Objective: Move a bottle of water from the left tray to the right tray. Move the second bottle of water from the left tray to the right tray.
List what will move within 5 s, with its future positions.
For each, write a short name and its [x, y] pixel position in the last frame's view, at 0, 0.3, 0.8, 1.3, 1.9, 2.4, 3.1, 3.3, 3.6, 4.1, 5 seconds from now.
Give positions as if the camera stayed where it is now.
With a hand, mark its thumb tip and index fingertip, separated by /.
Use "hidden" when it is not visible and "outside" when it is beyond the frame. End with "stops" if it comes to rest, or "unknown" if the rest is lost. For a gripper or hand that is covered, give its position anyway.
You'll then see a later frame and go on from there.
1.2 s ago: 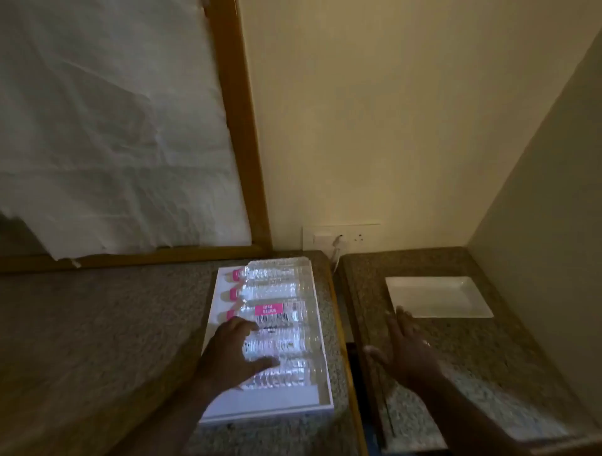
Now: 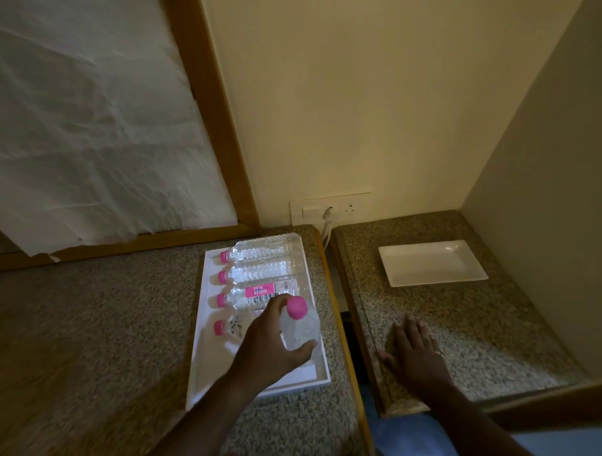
clear water bottle with pink cap: [300, 331] [311, 322] [450, 226] [469, 237] stops
clear water bottle with pink cap: [241, 325] [241, 325] [241, 325] [241, 325] [241, 325] [241, 325] [267, 334] [272, 350] [269, 341] [281, 312] [362, 268]
left hand: [321, 347]/[301, 301] [331, 336]/[312, 295] [472, 240]/[452, 205] [486, 250]/[468, 223] [459, 273]/[425, 217] [333, 286]/[297, 254] [264, 360]/[253, 323] [263, 377]/[258, 333] [260, 369]/[253, 321] [307, 328]/[279, 286] [386, 282]/[361, 246]
right hand: [380, 350]/[398, 321] [409, 347]/[423, 325] [472, 325]/[482, 302] [467, 325]/[481, 303] [467, 323]/[482, 299] [377, 339]/[385, 319] [370, 336]/[379, 315] [370, 337]/[379, 315] [372, 337]/[381, 317] [373, 334]/[382, 318] [395, 341]/[405, 319]

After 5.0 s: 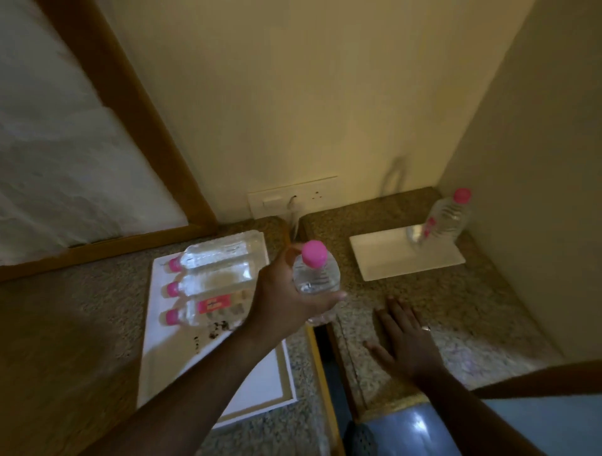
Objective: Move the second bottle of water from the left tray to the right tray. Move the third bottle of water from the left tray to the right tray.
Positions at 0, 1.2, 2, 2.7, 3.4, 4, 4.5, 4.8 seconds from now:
clear water bottle with pink cap: [317, 282] [421, 224] [414, 229] stops
clear water bottle with pink cap: [213, 308] [213, 308] [213, 308] [229, 319] [220, 346] [237, 334] [275, 295] [347, 259]
left hand: [346, 296]/[317, 252] [444, 239]/[421, 205] [344, 278]/[298, 218] [228, 343]/[216, 309] [214, 371]/[203, 318] [267, 346]/[236, 307] [300, 299]/[274, 263] [369, 267]/[347, 232]
right hand: [368, 341]/[379, 313] [427, 324]/[439, 295] [356, 337]/[366, 317] [350, 340]/[362, 312] [348, 339]/[362, 311] [352, 338]/[364, 312] [363, 340]/[376, 313] [416, 334]/[430, 311]

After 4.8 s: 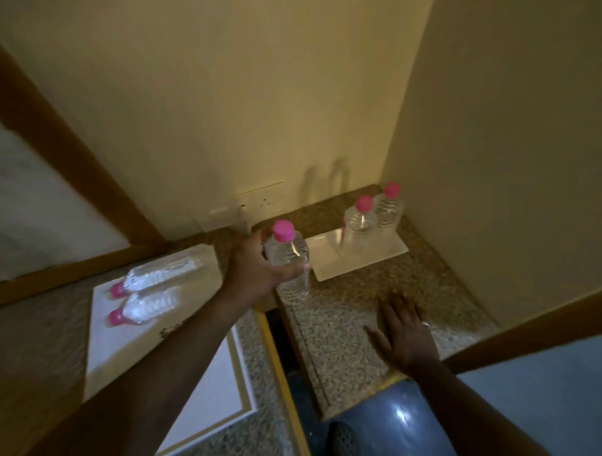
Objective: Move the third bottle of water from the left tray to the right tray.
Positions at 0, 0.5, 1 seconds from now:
clear water bottle with pink cap: [288, 261] [333, 232] [333, 234]
left hand: [309, 267]/[288, 235] [349, 243]/[336, 214] [349, 247]/[335, 215]
right hand: [369, 325]/[382, 301] [388, 315]/[399, 287] [388, 309]/[398, 279]

